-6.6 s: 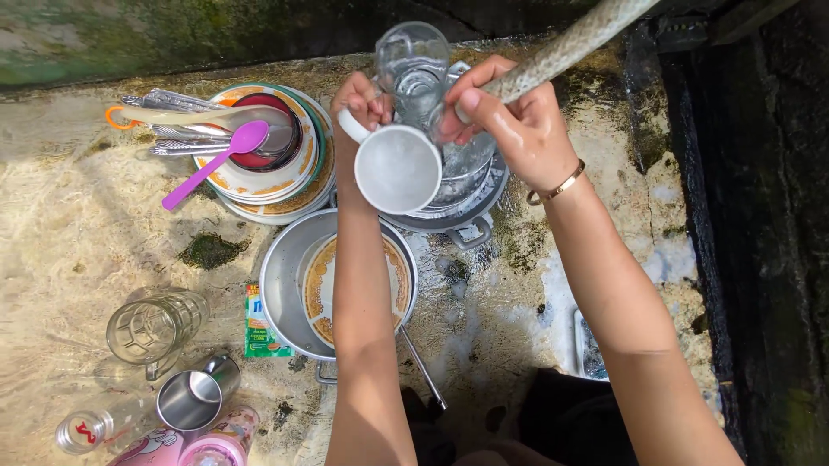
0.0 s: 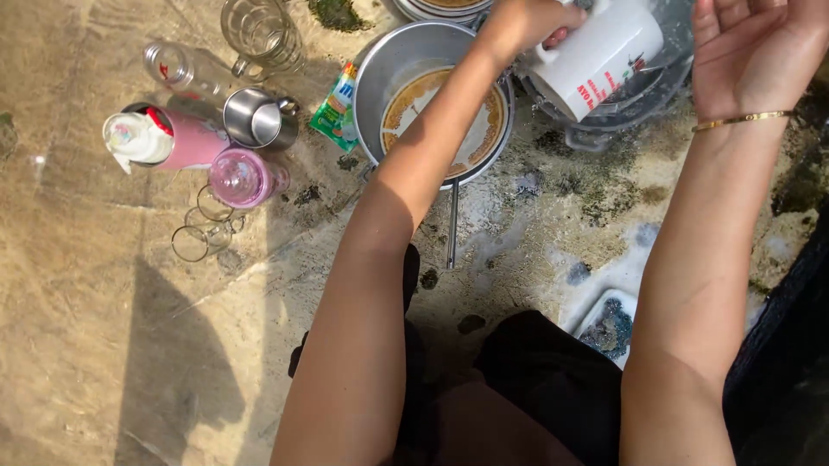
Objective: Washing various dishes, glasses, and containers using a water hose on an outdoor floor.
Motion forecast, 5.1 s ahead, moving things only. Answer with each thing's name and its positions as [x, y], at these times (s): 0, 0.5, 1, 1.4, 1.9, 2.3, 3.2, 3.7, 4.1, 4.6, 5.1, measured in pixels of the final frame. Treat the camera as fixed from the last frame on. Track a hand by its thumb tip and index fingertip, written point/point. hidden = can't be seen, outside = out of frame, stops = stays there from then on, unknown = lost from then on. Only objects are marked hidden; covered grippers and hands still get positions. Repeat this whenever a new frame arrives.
white mug with red print: [598, 58] [449, 57] [330, 116] [181, 224] [238, 271] [234, 274] [239, 270] [244, 275] [248, 278] [253, 282] [267, 280]
clear glass mug: hidden hidden hidden hidden [217, 307] [205, 307] [191, 285] hidden hidden hidden hidden
small clear glass mug: [198, 239] [198, 239] [198, 239] [198, 239] [198, 239] [193, 236] [160, 259] hidden hidden hidden hidden
small clear glass mug: [219, 203] [219, 203] [219, 203] [219, 203] [219, 203] [219, 203] [218, 189] [204, 225] [229, 232] [243, 242] [251, 245]
stainless steel mug: [256, 118] [256, 118] [256, 118] [256, 118] [256, 118] [256, 118] [256, 118] [256, 118] [256, 118] [256, 118] [309, 110]
left hand: [581, 19]/[572, 24] [408, 41]/[405, 56] [271, 105]/[272, 123] [157, 263]/[160, 266] [232, 295]/[232, 297] [225, 294]/[228, 300] [226, 277]/[219, 280] [198, 270]/[221, 246] [226, 264]/[239, 258] [235, 268]/[239, 271] [245, 272]/[250, 273]

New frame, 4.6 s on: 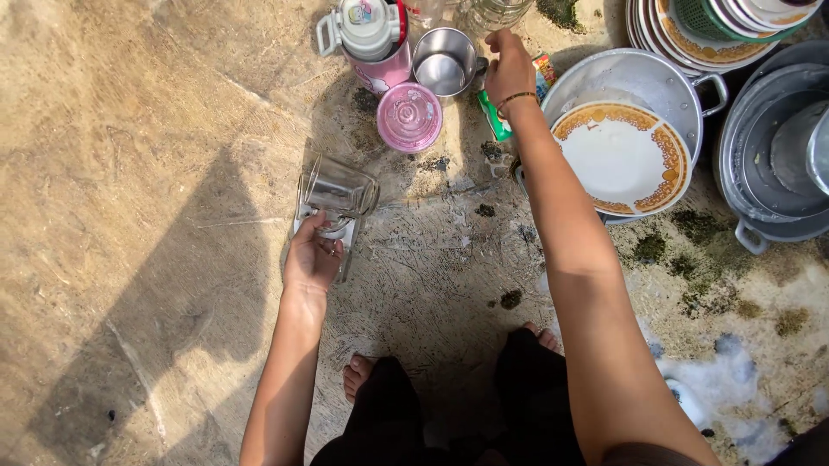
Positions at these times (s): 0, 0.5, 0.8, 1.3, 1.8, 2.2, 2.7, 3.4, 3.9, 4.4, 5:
white mug with red print: [329, 234] [341, 237] [346, 232] [331, 239] [325, 234] [298, 228] [234, 248] outside outside outside outside
clear glass mug: hidden hidden hidden hidden hidden [280, 260] [173, 290] outside outside outside outside
small clear glass mug: hidden hidden hidden hidden hidden hidden [354, 278] outside outside outside outside
small clear glass mug: [341, 189] [344, 196] [348, 194] [344, 207] [338, 203] [341, 208] [372, 224] outside outside outside outside
stainless steel mug: [444, 62] [494, 93] [546, 38] [509, 62] [529, 62] outside [544, 10] [126, 152] outside outside outside
large glass beer mug: [495, 13] [495, 13] [495, 13] [495, 13] outside [504, 3] [655, 252] hidden hidden outside outside
left hand: [319, 212]/[319, 217] [323, 220]/[326, 222] [328, 218]/[332, 214] [322, 233]/[323, 231] [318, 230]/[318, 228] [318, 232]/[318, 228] [323, 238]/[308, 258] outside/[81, 445] outside outside outside
right hand: [493, 56]/[489, 36] [509, 87]/[515, 102] [492, 68]/[492, 58] [448, 46]/[483, 13] [486, 22]/[506, 24] [542, 4]/outside [535, 132]/[530, 113] [200, 261]/[185, 197] outside outside outside

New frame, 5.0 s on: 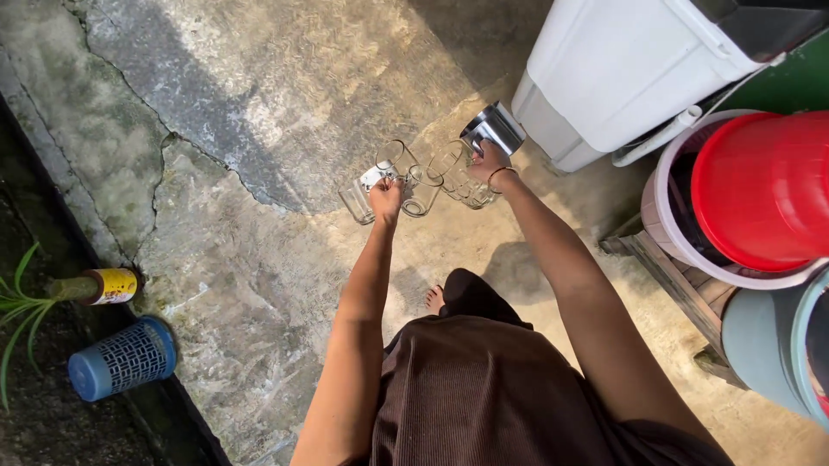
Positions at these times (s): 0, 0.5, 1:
white mug with red print: [377, 177] [360, 36] outside
clear glass mug: [358, 203] [340, 61] outside
small clear glass mug: [418, 193] [401, 55] outside
small clear glass mug: [398, 160] [384, 20] outside
stainless steel mug: [494, 132] outside outside
large glass beer mug: [468, 180] [446, 29] outside
left hand: [399, 178]/[396, 188] [383, 35]/[382, 44] outside
right hand: [469, 165]/[477, 156] [446, 28]/[453, 17] outside

